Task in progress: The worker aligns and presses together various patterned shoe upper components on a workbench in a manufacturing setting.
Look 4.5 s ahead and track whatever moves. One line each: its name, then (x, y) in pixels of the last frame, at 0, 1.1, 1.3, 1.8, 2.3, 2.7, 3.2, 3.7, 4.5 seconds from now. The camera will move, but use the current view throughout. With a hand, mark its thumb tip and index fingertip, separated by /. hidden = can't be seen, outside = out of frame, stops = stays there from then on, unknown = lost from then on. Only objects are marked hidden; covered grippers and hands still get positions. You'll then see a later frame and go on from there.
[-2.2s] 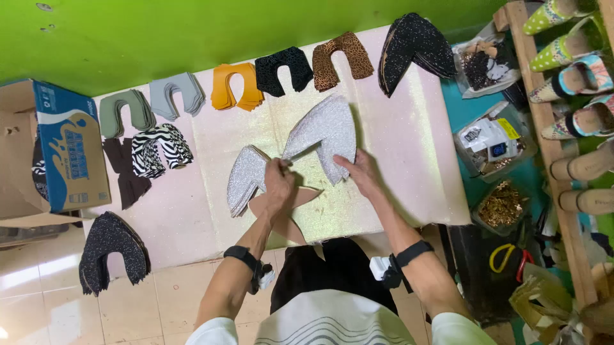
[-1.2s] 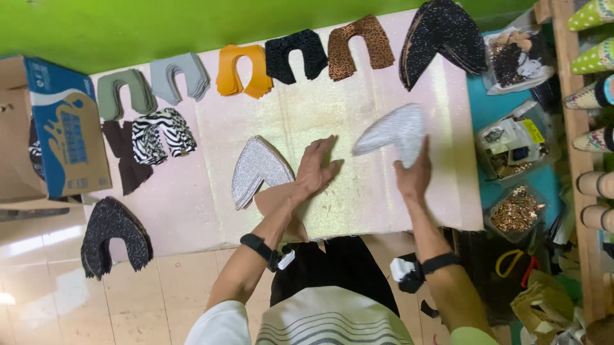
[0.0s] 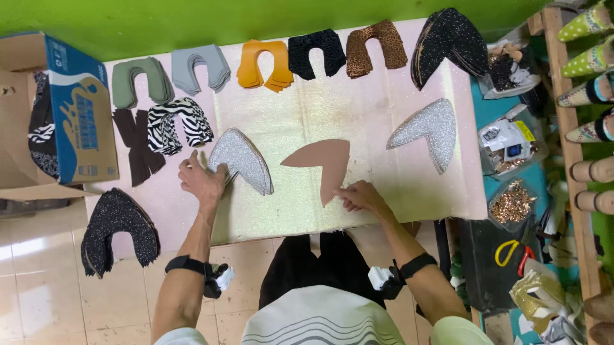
tan-lined silver shoe upper: (327, 160) (328, 164) (329, 160) (325, 162) (331, 176) (326, 188) (327, 190) (321, 194) (334, 175)
left hand: (227, 169)/(202, 156) (323, 170)/(323, 163) (340, 158)/(338, 169) (337, 160)/(333, 163) (307, 184)/(303, 191) (320, 170)/(312, 164) (307, 198)/(302, 186) (300, 193)/(316, 164) (311, 176)/(308, 177)
right hand: (336, 192)/(344, 201) (342, 159)/(348, 155) (344, 162)/(346, 159) (344, 168)/(341, 164) (353, 169)/(360, 163) (326, 171)/(329, 162) (325, 169)/(327, 168) (310, 188)/(320, 171) (326, 180)/(328, 171)

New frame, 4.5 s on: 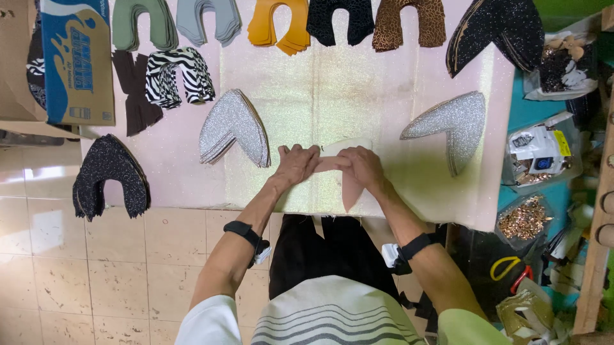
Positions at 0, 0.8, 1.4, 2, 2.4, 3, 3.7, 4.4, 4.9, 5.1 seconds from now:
tan-lined silver shoe upper: (345, 166) (339, 167) (338, 167) (333, 168) (332, 167) (332, 166) (337, 171) (357, 162) stops
left hand: (321, 160)/(317, 160) (311, 174)/(303, 165) (308, 165)/(304, 164) (307, 168)/(303, 165) (306, 167)/(301, 166) (301, 171)/(302, 158) (316, 193)/(321, 179) (354, 205)/(354, 180) stops
right hand: (335, 167)/(339, 157) (330, 167)/(333, 154) (326, 170)/(325, 157) (311, 174)/(322, 159) (310, 174)/(325, 158) (308, 173)/(327, 155) (326, 173)/(325, 157) (367, 146)/(369, 143) (366, 141)/(372, 143) (367, 140)/(373, 143)

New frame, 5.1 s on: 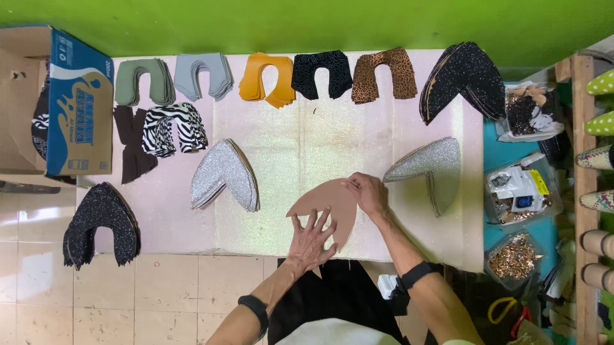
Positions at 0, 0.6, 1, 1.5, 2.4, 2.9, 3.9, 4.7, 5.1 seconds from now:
tan-lined silver shoe upper: (334, 201) (333, 197) (331, 196) (332, 198) (319, 199) (319, 199) (316, 196) (315, 205) (314, 205)
left hand: (335, 247)/(334, 220) (320, 233)/(307, 208) (307, 236)/(296, 209) (308, 238)/(295, 211) (321, 227)/(323, 209) (329, 204)/(336, 186) (338, 213)/(351, 196) (345, 210)/(354, 200) (347, 209)/(351, 202)
right hand: (342, 182)/(349, 184) (322, 243)/(323, 205) (325, 213)/(344, 178) (333, 201)/(346, 172) (349, 214)/(360, 199) (350, 211)/(357, 200) (348, 214)/(351, 214) (360, 215)/(363, 213) (360, 214)/(367, 213)

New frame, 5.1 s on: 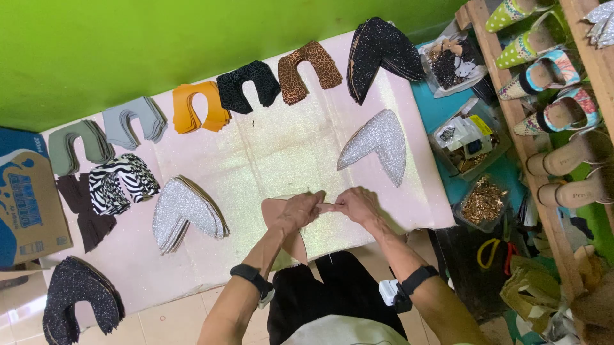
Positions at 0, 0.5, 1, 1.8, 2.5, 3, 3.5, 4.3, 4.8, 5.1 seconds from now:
left hand: (318, 210)/(320, 202) (307, 217)/(307, 204) (306, 211)/(306, 203) (307, 211)/(306, 202) (310, 220)/(308, 207) (302, 218)/(309, 204) (303, 218)/(305, 203) (294, 243)/(301, 220) (299, 245)/(299, 228) (300, 246)/(302, 227)
right hand: (331, 210)/(338, 208) (334, 211)/(341, 210) (332, 212)/(333, 210) (327, 214)/(330, 210) (321, 220)/(328, 214) (319, 221)/(326, 216) (313, 222)/(320, 217) (306, 216)/(314, 212) (304, 218)/(311, 216) (291, 220)/(298, 209)

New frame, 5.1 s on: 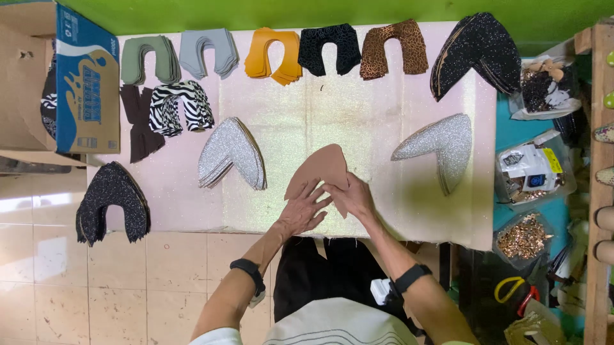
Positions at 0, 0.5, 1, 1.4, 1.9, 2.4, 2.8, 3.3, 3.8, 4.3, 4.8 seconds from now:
tan-lined silver shoe upper: (324, 170) (324, 170) (324, 170) (324, 171) (323, 169) (331, 158) (332, 151) (331, 151) (335, 158) (334, 156) (327, 163)
left hand: (324, 214)/(332, 197) (324, 215)/(333, 196) (323, 214)/(332, 192) (312, 200)/(323, 184) (309, 187)/(324, 170) (315, 169)/(333, 145) (329, 181)/(339, 165) (332, 174)/(339, 165) (327, 168)/(345, 149) (319, 176)/(337, 163) (328, 190)/(333, 171)
right hand: (325, 186)/(334, 178) (333, 180)/(339, 180) (343, 184)/(355, 170) (314, 231)/(328, 194) (315, 230)/(330, 191) (329, 205)/(350, 176) (345, 164)/(353, 150) (343, 164)/(347, 166) (313, 193)/(334, 166) (346, 183)/(358, 169) (336, 155)/(337, 153)

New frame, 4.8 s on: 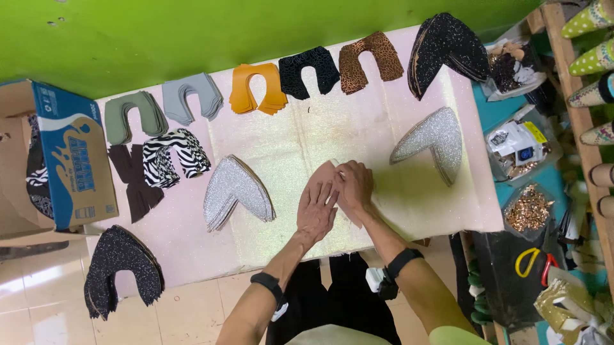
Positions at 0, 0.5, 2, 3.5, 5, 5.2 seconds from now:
tan-lined silver shoe upper: (328, 184) (328, 180) (329, 182) (327, 180) (425, 126) (430, 121)
left hand: (335, 210)/(335, 190) (320, 201)/(326, 182) (306, 217)/(302, 197) (327, 203)/(329, 188) (292, 199)/(289, 190) (330, 185)/(332, 175)
right hand: (336, 175)/(337, 172) (327, 211)/(330, 184) (310, 214)/(313, 187) (330, 233)/(326, 220) (428, 164)/(454, 149) (433, 161)/(452, 150)

